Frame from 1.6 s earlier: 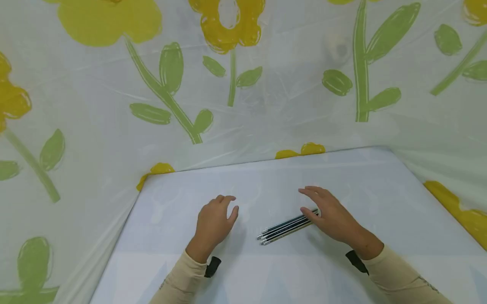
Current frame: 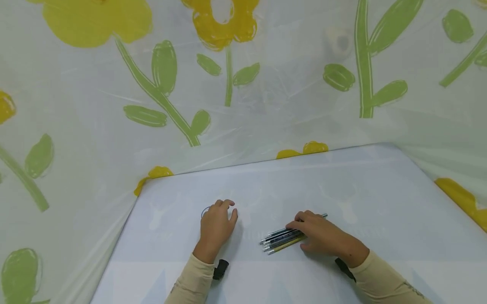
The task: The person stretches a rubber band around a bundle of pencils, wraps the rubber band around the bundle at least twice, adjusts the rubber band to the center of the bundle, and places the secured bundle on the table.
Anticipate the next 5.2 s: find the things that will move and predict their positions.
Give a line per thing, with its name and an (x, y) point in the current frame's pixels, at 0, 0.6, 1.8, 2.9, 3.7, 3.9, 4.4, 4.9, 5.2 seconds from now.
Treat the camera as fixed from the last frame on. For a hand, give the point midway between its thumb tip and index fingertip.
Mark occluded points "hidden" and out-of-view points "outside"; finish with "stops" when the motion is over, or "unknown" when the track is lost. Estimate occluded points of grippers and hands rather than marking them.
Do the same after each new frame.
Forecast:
left hand: (233, 209) (260, 226) (272, 244) (270, 243) (270, 236) stops

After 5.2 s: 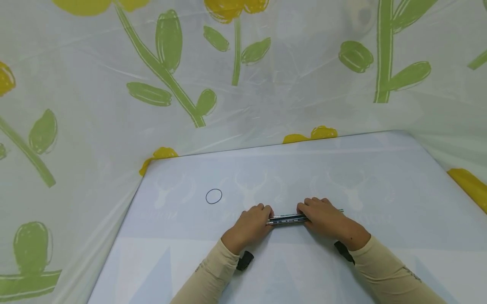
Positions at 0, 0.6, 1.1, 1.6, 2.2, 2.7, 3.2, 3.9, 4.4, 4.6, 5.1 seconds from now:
left hand: (272, 224) (271, 224) (271, 224) (271, 221) (272, 218) (277, 203) (282, 199) (281, 209) (277, 213) (276, 212) (265, 199)

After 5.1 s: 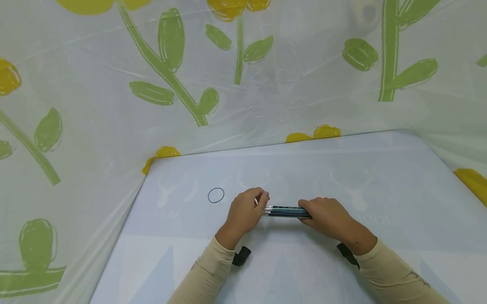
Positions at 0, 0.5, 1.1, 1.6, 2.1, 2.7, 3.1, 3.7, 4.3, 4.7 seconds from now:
blue rubber band: (216, 195) (216, 195) (216, 195) (218, 194) (219, 193) (221, 195) (226, 194) (257, 194) (273, 200) (276, 197)
left hand: (267, 198) (237, 189) (219, 195) (215, 196) (217, 200) (220, 202) (223, 199) (251, 198) (266, 205) (269, 207)

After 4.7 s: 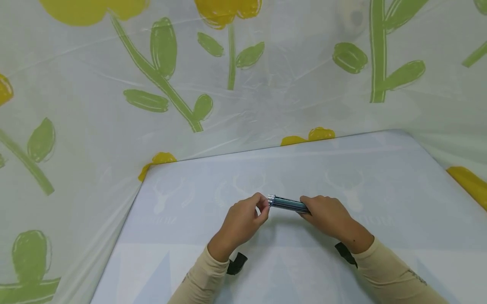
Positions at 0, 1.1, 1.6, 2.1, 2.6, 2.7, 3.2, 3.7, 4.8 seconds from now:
bundle of dark pencils: (304, 208) (305, 204) (304, 204) (306, 202) (305, 202) (305, 202) (305, 203) (305, 201) (309, 194)
blue rubber band: (270, 201) (271, 201) (271, 201) (274, 199) (275, 199) (275, 199) (276, 200) (275, 199) (275, 192)
left hand: (265, 210) (268, 209) (267, 212) (269, 213) (274, 214) (274, 215) (275, 215) (273, 213) (269, 211)
right hand: (303, 216) (303, 212) (303, 211) (305, 209) (305, 209) (304, 209) (304, 210) (304, 209) (306, 200)

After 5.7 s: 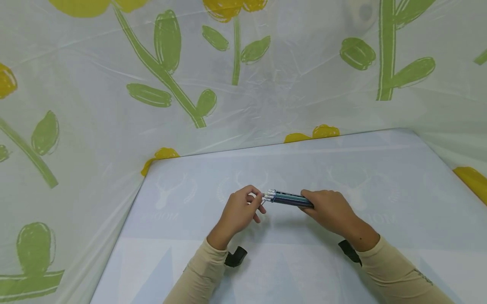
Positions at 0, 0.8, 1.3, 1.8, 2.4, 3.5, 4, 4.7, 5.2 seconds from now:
blue rubber band: (268, 198) (268, 207) (267, 209) (269, 205) (268, 202) (270, 201) (272, 196) stops
left hand: (263, 199) (266, 201) (265, 202) (264, 201) (263, 197) (267, 198) (268, 194) stops
right hand: (303, 209) (296, 218) (297, 219) (298, 217) (297, 216) (298, 215) (299, 210) stops

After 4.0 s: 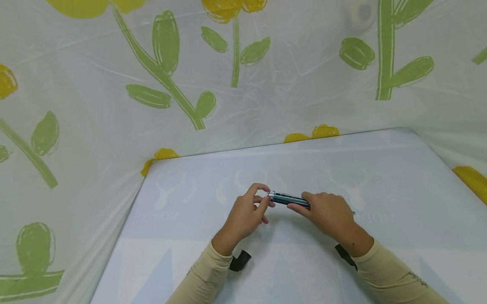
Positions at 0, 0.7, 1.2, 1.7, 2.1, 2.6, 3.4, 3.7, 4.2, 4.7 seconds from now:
left hand: (268, 195) (269, 192) (270, 193) (270, 194) (271, 194) (271, 194) (275, 197) (276, 200) (271, 201) (273, 204)

